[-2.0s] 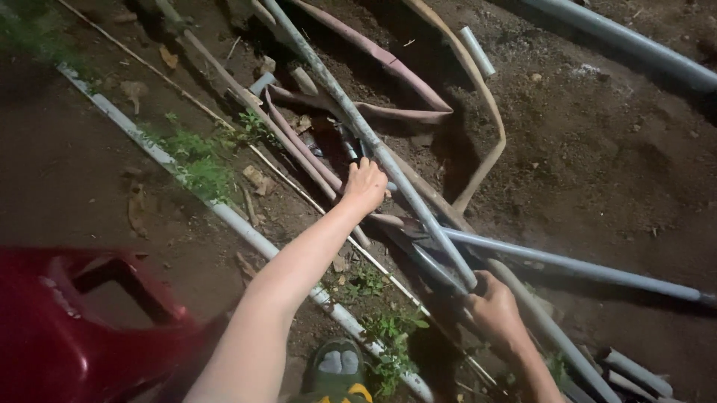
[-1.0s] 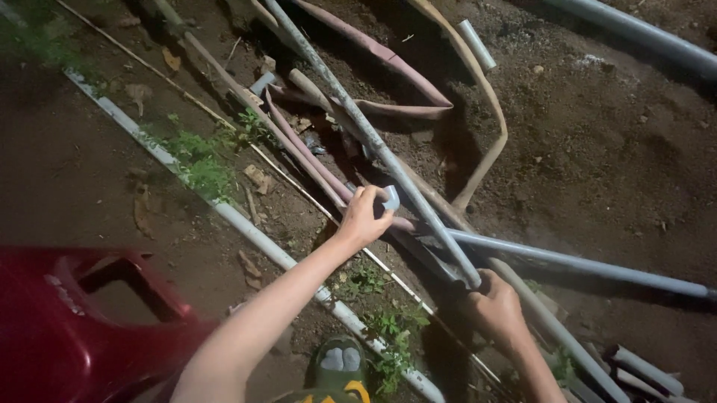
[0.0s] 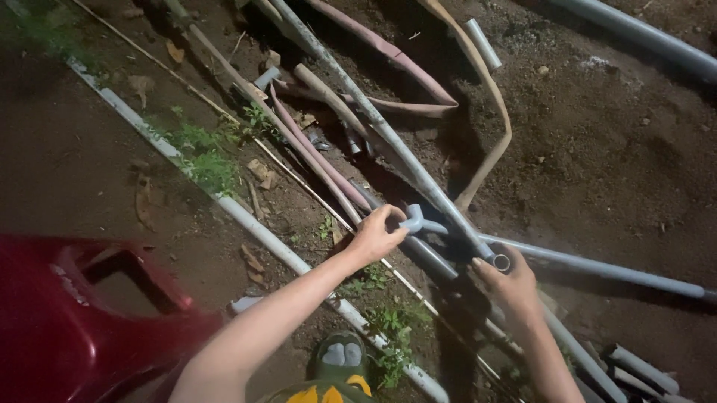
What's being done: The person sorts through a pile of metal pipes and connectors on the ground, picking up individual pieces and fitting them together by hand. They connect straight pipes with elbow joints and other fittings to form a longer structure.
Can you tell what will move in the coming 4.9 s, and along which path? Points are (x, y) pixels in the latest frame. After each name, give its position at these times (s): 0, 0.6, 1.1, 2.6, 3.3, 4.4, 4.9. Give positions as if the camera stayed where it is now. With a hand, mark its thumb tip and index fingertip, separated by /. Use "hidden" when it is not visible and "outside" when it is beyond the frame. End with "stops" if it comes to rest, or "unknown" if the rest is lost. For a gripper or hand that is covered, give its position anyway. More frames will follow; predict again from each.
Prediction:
small blue-gray elbow fitting: (413, 219) (405, 195) stops
short tan hose piece: (513, 347) (527, 361) (536, 369) (535, 374) (554, 370) (524, 377) (530, 374)
left hand: (408, 230)/(405, 218) (396, 211)/(393, 204) (393, 217)/(392, 213) (390, 219)/(390, 215) (442, 273)/(446, 261) (449, 293)/(453, 281) (454, 290)/(456, 278)
right hand: (472, 262)/(498, 246) (476, 284)/(495, 275) (456, 296)/(471, 290) (456, 309)/(463, 307) (458, 307)/(457, 287) (448, 305)/(455, 284) (452, 303)/(461, 279)

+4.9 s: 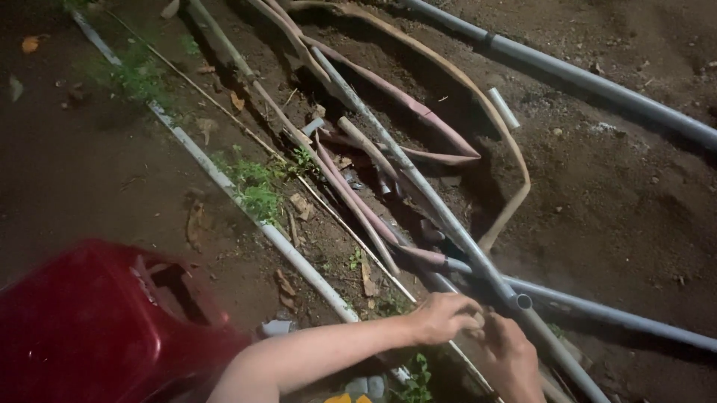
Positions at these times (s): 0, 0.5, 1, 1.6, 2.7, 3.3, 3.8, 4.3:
long gray pipe with elbow end: (402, 160) (402, 160) (402, 160) (402, 160) (402, 160) (402, 160) (439, 151) (591, 30)
short tan hose piece: (556, 392) (575, 402) (580, 394) outside (659, 344) outside outside hidden
left hand: (479, 322)/(480, 313) (480, 314)/(482, 309) (483, 327)/(475, 321) (478, 338)/(478, 331) (489, 329)/(499, 323) (486, 285)/(481, 293) (555, 271)/(536, 271) outside
right hand: (476, 340)/(484, 318) (475, 335)/(487, 313) (481, 337)/(494, 344) (486, 347)/(494, 353) (506, 330)/(505, 326) (612, 358)/(619, 357) outside outside

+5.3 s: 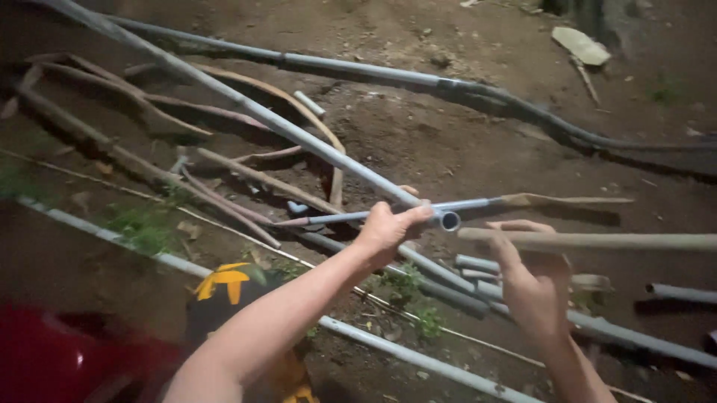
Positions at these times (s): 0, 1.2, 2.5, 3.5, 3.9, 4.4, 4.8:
long gray pipe with elbow end: (230, 95) (291, 94) (302, 100) (311, 110) (324, 110) stops
short tan hose piece: (599, 242) (641, 260) (630, 244) (600, 172) (617, 195) (598, 216) (594, 239)
left hand: (430, 209)/(418, 193) (454, 228)/(436, 212) (455, 233)/(438, 219) (452, 231)/(436, 224) (453, 238)/(437, 226) (443, 235)/(428, 224) (446, 236)/(431, 224)
right hand: (495, 232)/(501, 227) (488, 249)/(504, 236) (472, 252)/(482, 239) (490, 245)/(505, 222) (485, 254)/(498, 238) (470, 251)/(493, 240) (466, 257)/(479, 244)

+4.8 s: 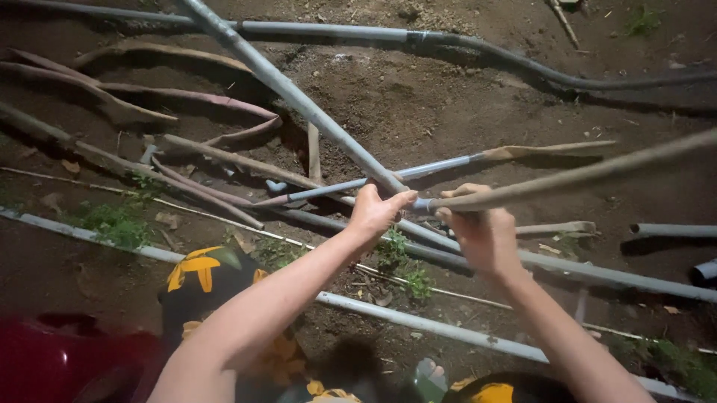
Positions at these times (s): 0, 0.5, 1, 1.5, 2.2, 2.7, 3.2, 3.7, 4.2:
long gray pipe with elbow end: (272, 81) (211, 89) (239, 86) (234, 96) (249, 100) (284, 112) (244, 118) (275, 98) (220, 92)
short tan hose piece: (566, 179) (502, 157) (536, 179) (541, 212) (470, 203) stops
left hand: (418, 195)/(403, 186) (394, 186)/(384, 180) (401, 195)/(391, 195) (387, 186)/(369, 188) (382, 164)/(371, 158) (416, 204)/(402, 200) (356, 169)/(340, 166) (364, 159)/(346, 151) (306, 154)/(299, 155)
right hand: (436, 213)/(447, 198) (444, 223)/(475, 177) (437, 215)/(449, 193) (466, 201)/(463, 189) (471, 215)/(489, 208) (428, 229)/(438, 199) (377, 196)/(376, 178) (391, 201)/(389, 183) (406, 238)/(412, 223)

